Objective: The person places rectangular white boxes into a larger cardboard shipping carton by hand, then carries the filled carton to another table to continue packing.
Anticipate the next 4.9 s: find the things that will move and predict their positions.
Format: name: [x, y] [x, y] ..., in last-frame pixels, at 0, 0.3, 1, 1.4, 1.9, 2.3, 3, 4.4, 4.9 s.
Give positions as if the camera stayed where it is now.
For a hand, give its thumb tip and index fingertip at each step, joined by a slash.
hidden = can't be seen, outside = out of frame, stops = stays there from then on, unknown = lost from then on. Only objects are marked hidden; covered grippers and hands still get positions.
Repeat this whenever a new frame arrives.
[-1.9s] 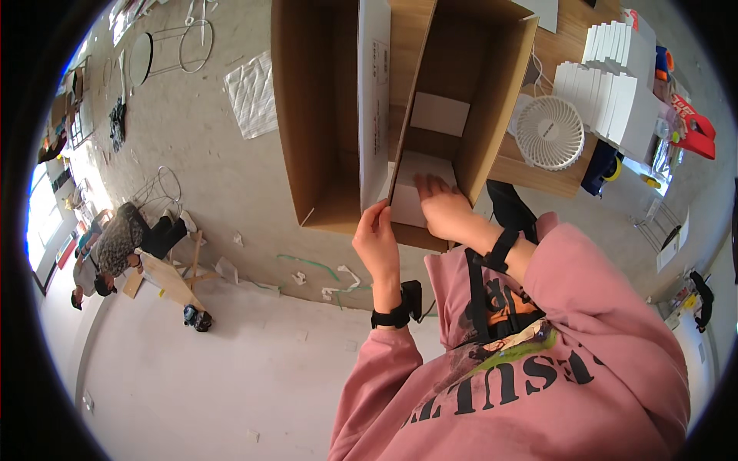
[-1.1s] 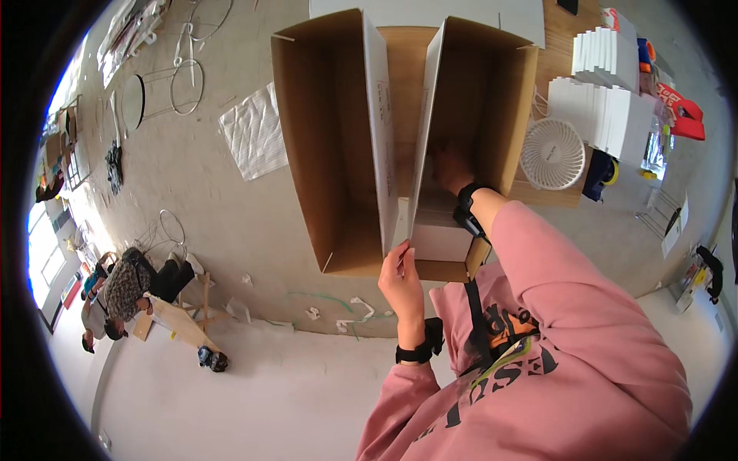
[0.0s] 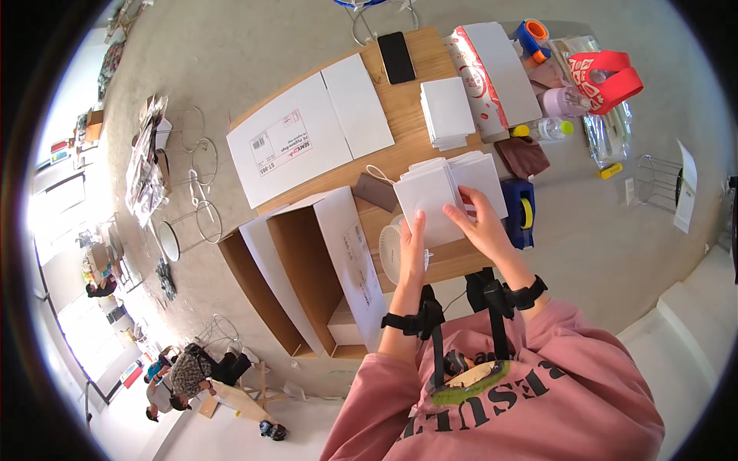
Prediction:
stack of white boxes: [430, 203] [427, 201] [436, 291] [345, 326] [336, 293] [362, 278] [371, 290] [339, 295] [339, 295]
left hand: [417, 213]/[420, 205] [424, 220]/[420, 209] [447, 336]/[411, 285] [344, 364]/[341, 327] [335, 321]/[327, 312] [346, 320]/[327, 310] [353, 326]/[332, 313] [456, 223]/[440, 204] [455, 221]/[441, 201]
right hand: [449, 208]/[460, 190] [443, 219]/[457, 193] [448, 345]/[449, 250] [355, 358]/[335, 292] [331, 310]/[324, 267] [347, 290]/[355, 262] [354, 301]/[359, 275] [494, 183]/[501, 168] [481, 189]/[478, 173]

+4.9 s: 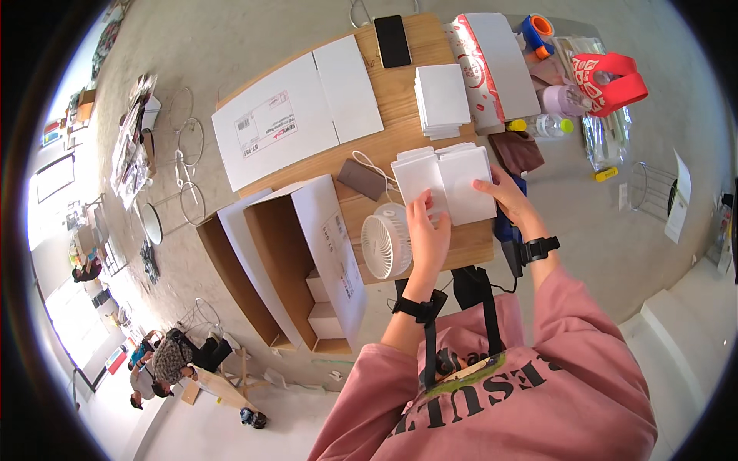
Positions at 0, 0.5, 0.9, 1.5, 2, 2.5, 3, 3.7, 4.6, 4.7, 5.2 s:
stack of white boxes: [467, 184] [484, 185] [480, 242] [313, 296] [329, 286] [334, 290] [323, 287] [372, 255] [349, 286] [347, 290] [341, 288]
left hand: [444, 214]/[430, 192] [447, 216]/[433, 193] [399, 292]/[394, 278] [322, 324]/[310, 314] [331, 323]/[308, 314] [335, 321]/[313, 314] [334, 323]/[323, 314] [345, 310]/[328, 295] [309, 330]/[299, 323] [310, 330]/[300, 322] unknown
right hand: [474, 182]/[471, 166] [495, 187]/[485, 168] [503, 267]/[487, 209] [301, 313]/[298, 276] [315, 300]/[315, 266] [322, 304]/[322, 277] [310, 292]/[309, 271] [337, 236]/[343, 227] [323, 271]/[322, 263] [322, 285]/[323, 274] [332, 309]/[329, 272]

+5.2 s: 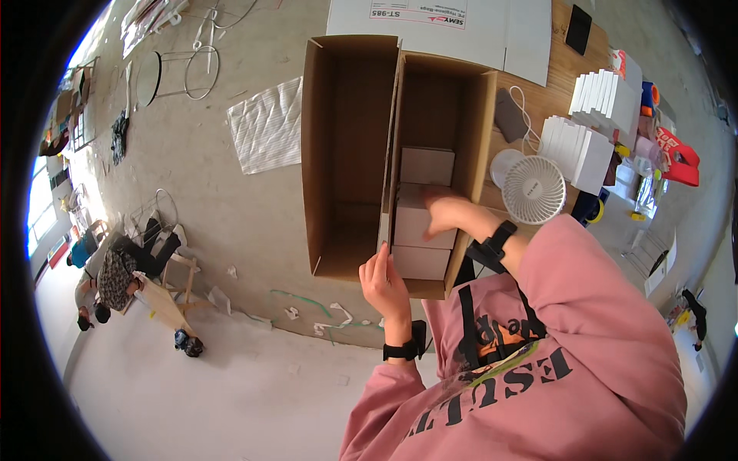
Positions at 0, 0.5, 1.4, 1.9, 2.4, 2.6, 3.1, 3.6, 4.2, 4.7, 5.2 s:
stack of white boxes: [586, 158] [586, 158] [586, 158] [586, 158] [586, 158] [586, 158] [586, 158] [570, 160] [575, 163] [613, 218] [467, 162]
right hand: [417, 241]/[415, 195] [426, 225]/[424, 184] [462, 204]/[451, 201] [468, 200]/[455, 199] [466, 199]/[452, 196] [470, 201]/[457, 198] [578, 233]/[568, 226] [593, 159]/[580, 153] [582, 165]/[582, 151] [630, 260]/[636, 188] [467, 176]/[455, 107]

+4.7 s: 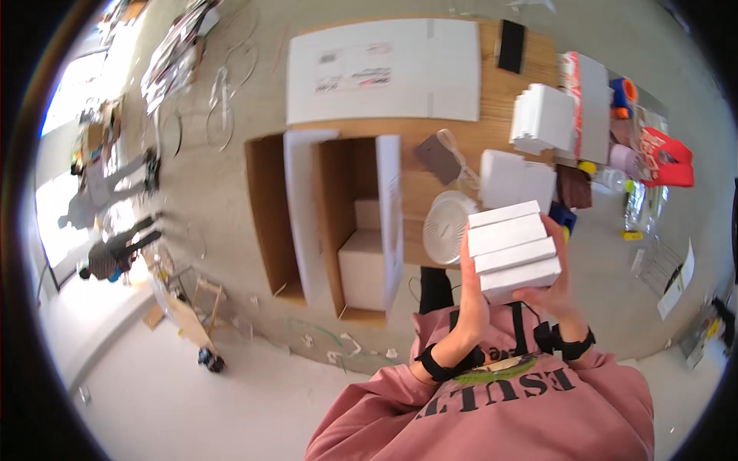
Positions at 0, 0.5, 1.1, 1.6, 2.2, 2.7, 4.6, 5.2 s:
stack of white boxes: [513, 251] [336, 221] [357, 215] [388, 220] [381, 225] [363, 228] stops
stack of white boxes: [537, 184] hidden hidden hidden hidden hidden [549, 195] [473, 228]
left hand: [447, 269]/[468, 249] [351, 269]/[340, 253] [339, 267]/[334, 245] [343, 268]/[339, 246] [345, 270]/[341, 247] [340, 268]/[336, 246] [517, 211]/[509, 191] [391, 261]/[383, 242]
right hand: [512, 297]/[539, 215] [335, 231]/[338, 178] [353, 228]/[355, 183] [379, 230]/[395, 199] [374, 239]/[373, 206] [347, 220]/[348, 187] [554, 207]/[549, 196] [510, 250]/[495, 190]

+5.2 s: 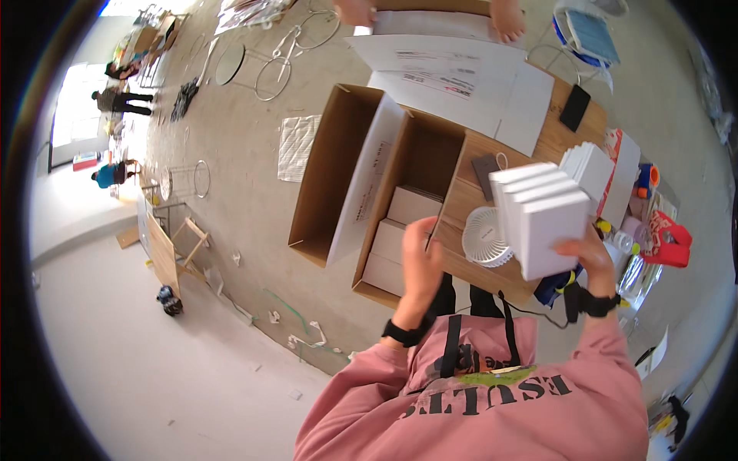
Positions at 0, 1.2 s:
stack of white boxes: [542, 219] [423, 166]
left hand: [437, 241]/[438, 221] [387, 201]/[387, 193]
right hand: [558, 250]/[550, 204] [430, 173]/[428, 141]

